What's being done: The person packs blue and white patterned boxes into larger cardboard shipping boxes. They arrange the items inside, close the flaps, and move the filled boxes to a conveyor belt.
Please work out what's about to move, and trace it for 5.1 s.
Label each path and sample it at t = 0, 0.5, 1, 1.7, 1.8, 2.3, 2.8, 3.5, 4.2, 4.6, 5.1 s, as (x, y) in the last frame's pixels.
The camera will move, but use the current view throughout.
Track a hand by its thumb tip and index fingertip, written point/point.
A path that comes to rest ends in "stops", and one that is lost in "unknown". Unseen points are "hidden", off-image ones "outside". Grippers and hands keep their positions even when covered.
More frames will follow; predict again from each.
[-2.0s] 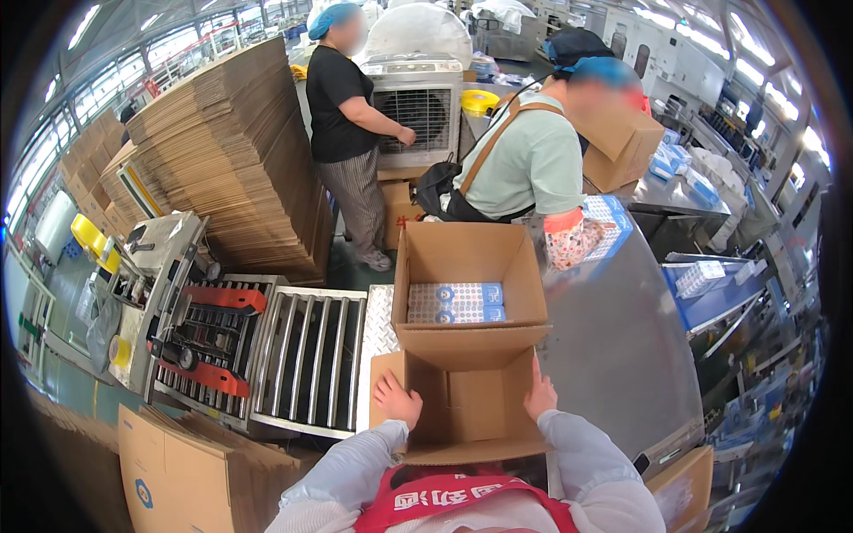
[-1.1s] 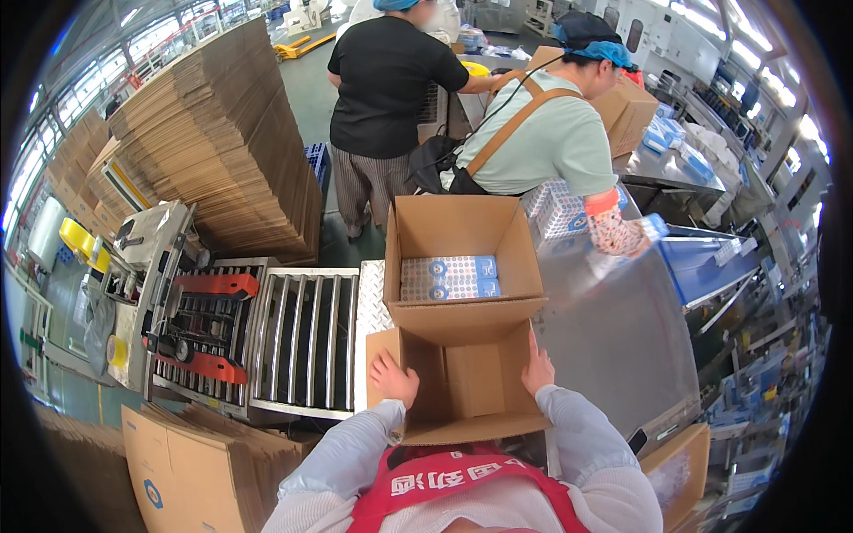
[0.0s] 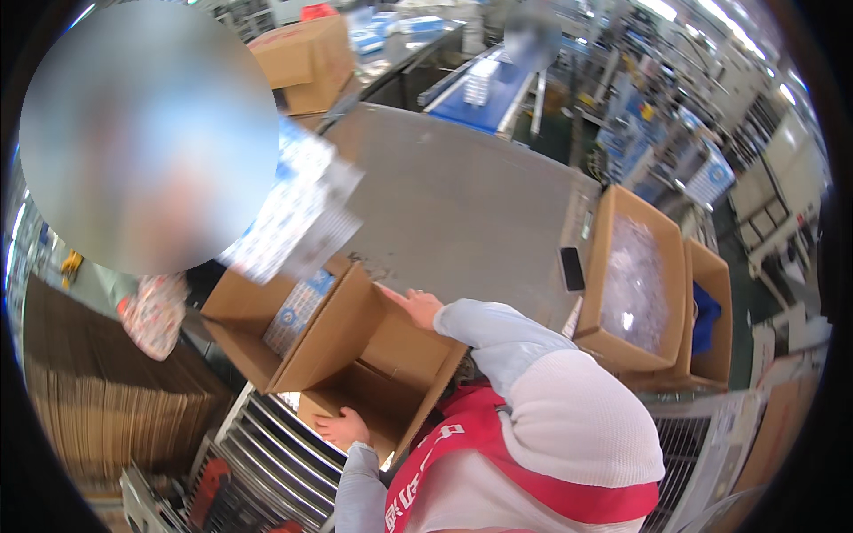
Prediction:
brown cardboard shipping box: (373, 373) (373, 385) (384, 374) (375, 394) stops
blue and white patterned box: (480, 83) (480, 83) (480, 83) (474, 106) (483, 101) (457, 136) (426, 139) (388, 356) (412, 412) (410, 416) (404, 415)
blue and white patterned box: hidden (507, 55) (507, 55) (507, 55) (507, 55) (507, 55) (447, 95) (392, 192) (389, 399) (379, 399) (379, 399)
blue and white patterned box: hidden hidden hidden (514, 43) (514, 43) (514, 43) (514, 43) (514, 43) (514, 43) (514, 43) (441, 99)
left hand: (340, 413)/(310, 417) (335, 415)/(307, 422) (344, 422)/(308, 434) (419, 277)/(403, 251) (424, 256)/(405, 229) (425, 250)/(393, 217) (409, 268)/(361, 247) (391, 430)/(353, 404) (412, 434)/(398, 426) (416, 428)/(385, 424) (401, 312)/(398, 306)
right hand: (414, 316)/(385, 286) (410, 322)/(379, 289) (407, 317)/(393, 299) (422, 256)/(413, 246) (425, 260)/(409, 245) (405, 183)/(407, 188) (439, 129)/(416, 100) (392, 187)/(387, 204) (419, 391)/(384, 387) (418, 317)/(414, 314) (411, 159)/(408, 156)

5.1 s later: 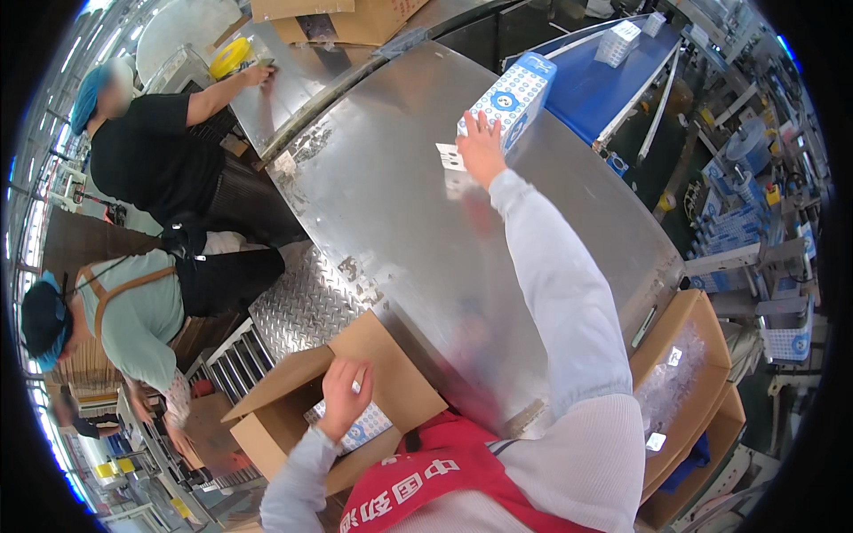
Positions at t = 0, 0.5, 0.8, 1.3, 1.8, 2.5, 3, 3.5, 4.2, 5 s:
blue and white patterned box: (509, 104) (383, 338) (295, 444) (272, 419) (311, 391) (316, 386) (316, 386) (316, 386) hidden hidden
blue and white patterned box: (617, 43) (617, 43) (617, 43) (617, 43) (617, 43) (617, 43) (617, 43) (565, 72) (484, 123) (471, 216)
small clear plastic bag: hidden hidden hidden (637, 422) (474, 438) hidden hidden hidden hidden hidden
left hand: (369, 370)/(366, 365) (425, 282)/(375, 219) (333, 446)/(267, 387) (309, 406)/(313, 383) (356, 419)/(339, 369) (364, 439)/(331, 398) (355, 420)/(347, 405) (376, 403)/(354, 363) (453, 177)/(455, 134) (398, 255)/(381, 212)
right hand: (465, 149)/(463, 143) (673, 374)/(689, 367) (611, 409)/(625, 399) (646, 406)/(659, 397) (477, 447)/(480, 409) (383, 396)/(383, 378) (437, 389)/(434, 374) (351, 415)/(352, 379) (679, 370)/(685, 367) (624, 160)/(624, 151)

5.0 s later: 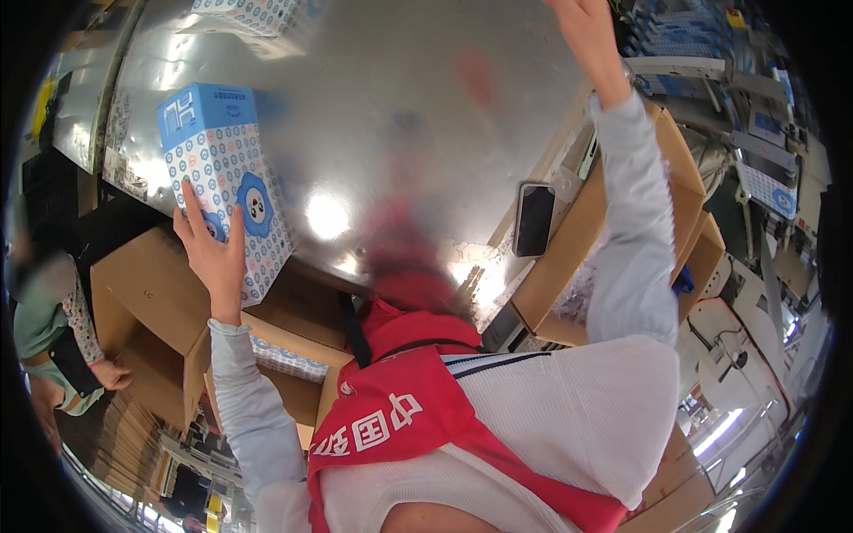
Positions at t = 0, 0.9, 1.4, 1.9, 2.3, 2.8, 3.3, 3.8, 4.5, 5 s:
brown cardboard shipping box: (287, 373) (287, 373) (287, 373) (287, 373) (287, 373) (287, 373) (287, 373) (287, 373) (283, 398) (278, 418)
blue and white patterned box: (227, 189) (192, 208) (222, 223) (306, 276) (288, 282) (249, 460) (255, 385) (255, 379) (255, 379) hidden
blue and white patterned box: (251, 13) (243, 158) (269, 181) (368, 242) (376, 237) (298, 467) (285, 390) (287, 396) (274, 414) (274, 414)
blue and white patterned box: hidden hidden (319, 176) (438, 205) (470, 163) (341, 377) (341, 377) (321, 388) (318, 400) hidden
left hand: (234, 209)/(188, 181) (243, 186)/(181, 189) (281, 216)/(207, 189) (316, 263)/(310, 232) (322, 314)/(304, 258) (237, 451)/(229, 442) (282, 392)/(261, 375) (310, 393)/(281, 385) (314, 410)/(274, 387) (278, 407)/(253, 408)
right hand: outside (202, 0)/outside (332, 200)/(326, 150) (434, 223)/(432, 211) (461, 262)/(448, 222) (391, 430)/(383, 409) (298, 414)/(293, 389) (317, 394)/(289, 380) (291, 389)/(266, 367) (272, 372)/(252, 372)

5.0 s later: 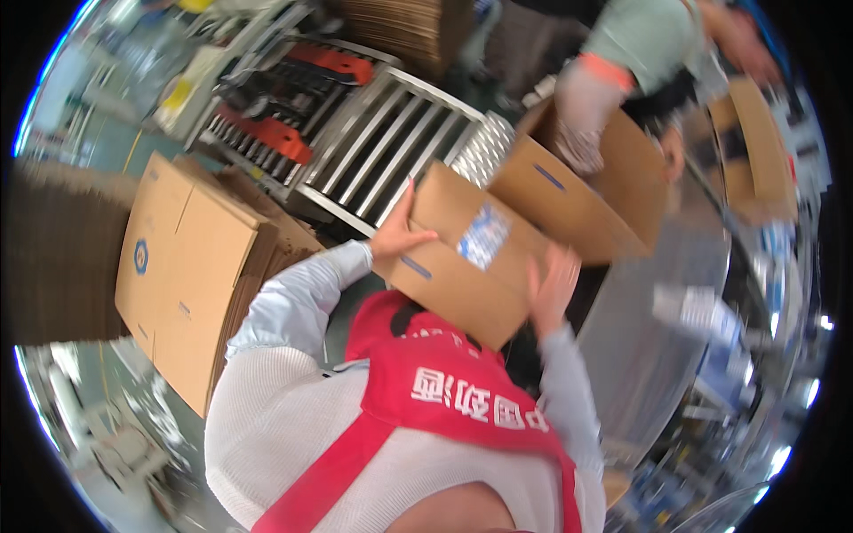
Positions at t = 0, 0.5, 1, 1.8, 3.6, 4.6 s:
brown cardboard shipping box: (469, 253) (399, 173) (302, 75) (271, 92) hidden hidden
brown cardboard shipping box: (180, 273) (180, 273) (180, 273) (165, 287) (594, 345) (450, 218)
left hand: (435, 234)/(411, 178) (396, 131)/(383, 94) (322, 89)/(312, 66) (254, 275)/(234, 240) (496, 278)/(483, 258) (345, 132)/(362, 136)
right hand: (529, 267)/(544, 250) (471, 231)/(468, 221) (379, 91)/(394, 92) (512, 309)/(508, 316) (627, 304)/(663, 298) (513, 295)/(509, 286)

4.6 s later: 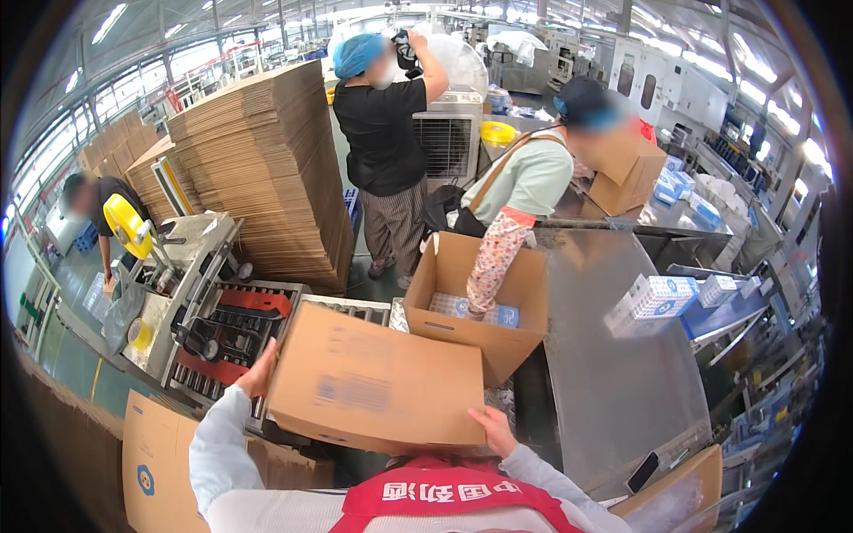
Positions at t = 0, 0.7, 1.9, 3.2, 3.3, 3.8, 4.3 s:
brown cardboard shipping box: (380, 380) (423, 398) (482, 391) (476, 397) (478, 399) (471, 397) (470, 397)
left hand: (280, 351)/(294, 351) (371, 388)/(366, 373) (656, 360)/(659, 278) (514, 429)/(505, 408) (513, 433)/(503, 413) (512, 434)/(500, 423) (513, 428)/(501, 421)
right hand: (473, 413)/(467, 410) (484, 422)/(500, 387) (530, 398)/(532, 405) (533, 424)/(546, 421) (533, 424)/(547, 422) (534, 424)/(542, 424) (538, 420)/(547, 419)

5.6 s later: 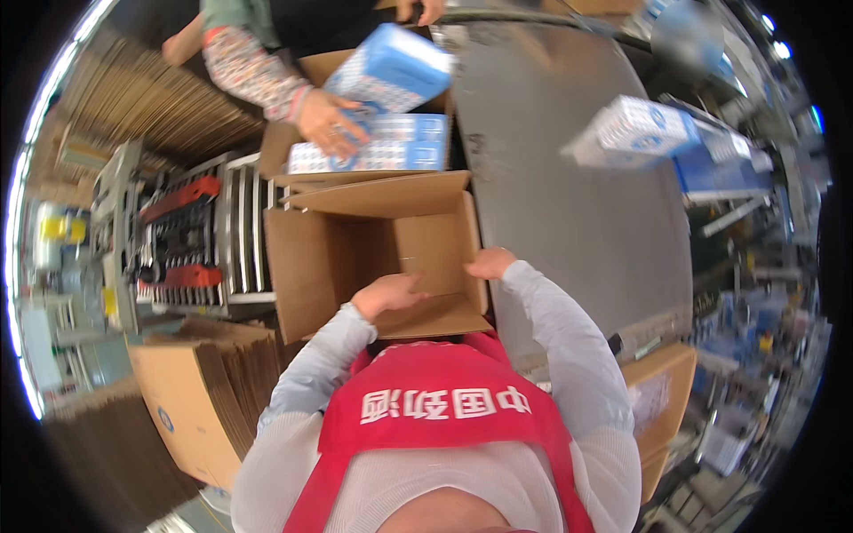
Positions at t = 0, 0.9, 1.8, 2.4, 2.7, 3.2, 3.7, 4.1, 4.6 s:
blue and white patterned box: (646, 129) (617, 143) (615, 157) (367, 292) (384, 302) (391, 293) (375, 298) stops
blue and white patterned box: (726, 147) (726, 147) (644, 114) (492, 129) (369, 257) (383, 262) stops
blue and white patterned box: hidden (753, 141) (753, 141) (753, 141) (753, 141) (753, 141) (678, 122) (590, 190) (565, 174)
left hand: (426, 297)/(420, 276) (509, 230)/(513, 184) (552, 212)/(529, 137) (361, 311)/(375, 264) (375, 322)/(382, 287) (377, 305)/(364, 300) (457, 238)/(457, 233) (575, 223)/(574, 162) (488, 244)/(484, 127)
right hand: (459, 271)/(478, 270) (552, 183)/(555, 159) (590, 117)/(607, 74) (528, 170)/(512, 122) (407, 269)/(366, 234) (460, 230)/(452, 223) (618, 123)/(618, 118) (646, 315)/(659, 305) (579, 402)/(585, 403)

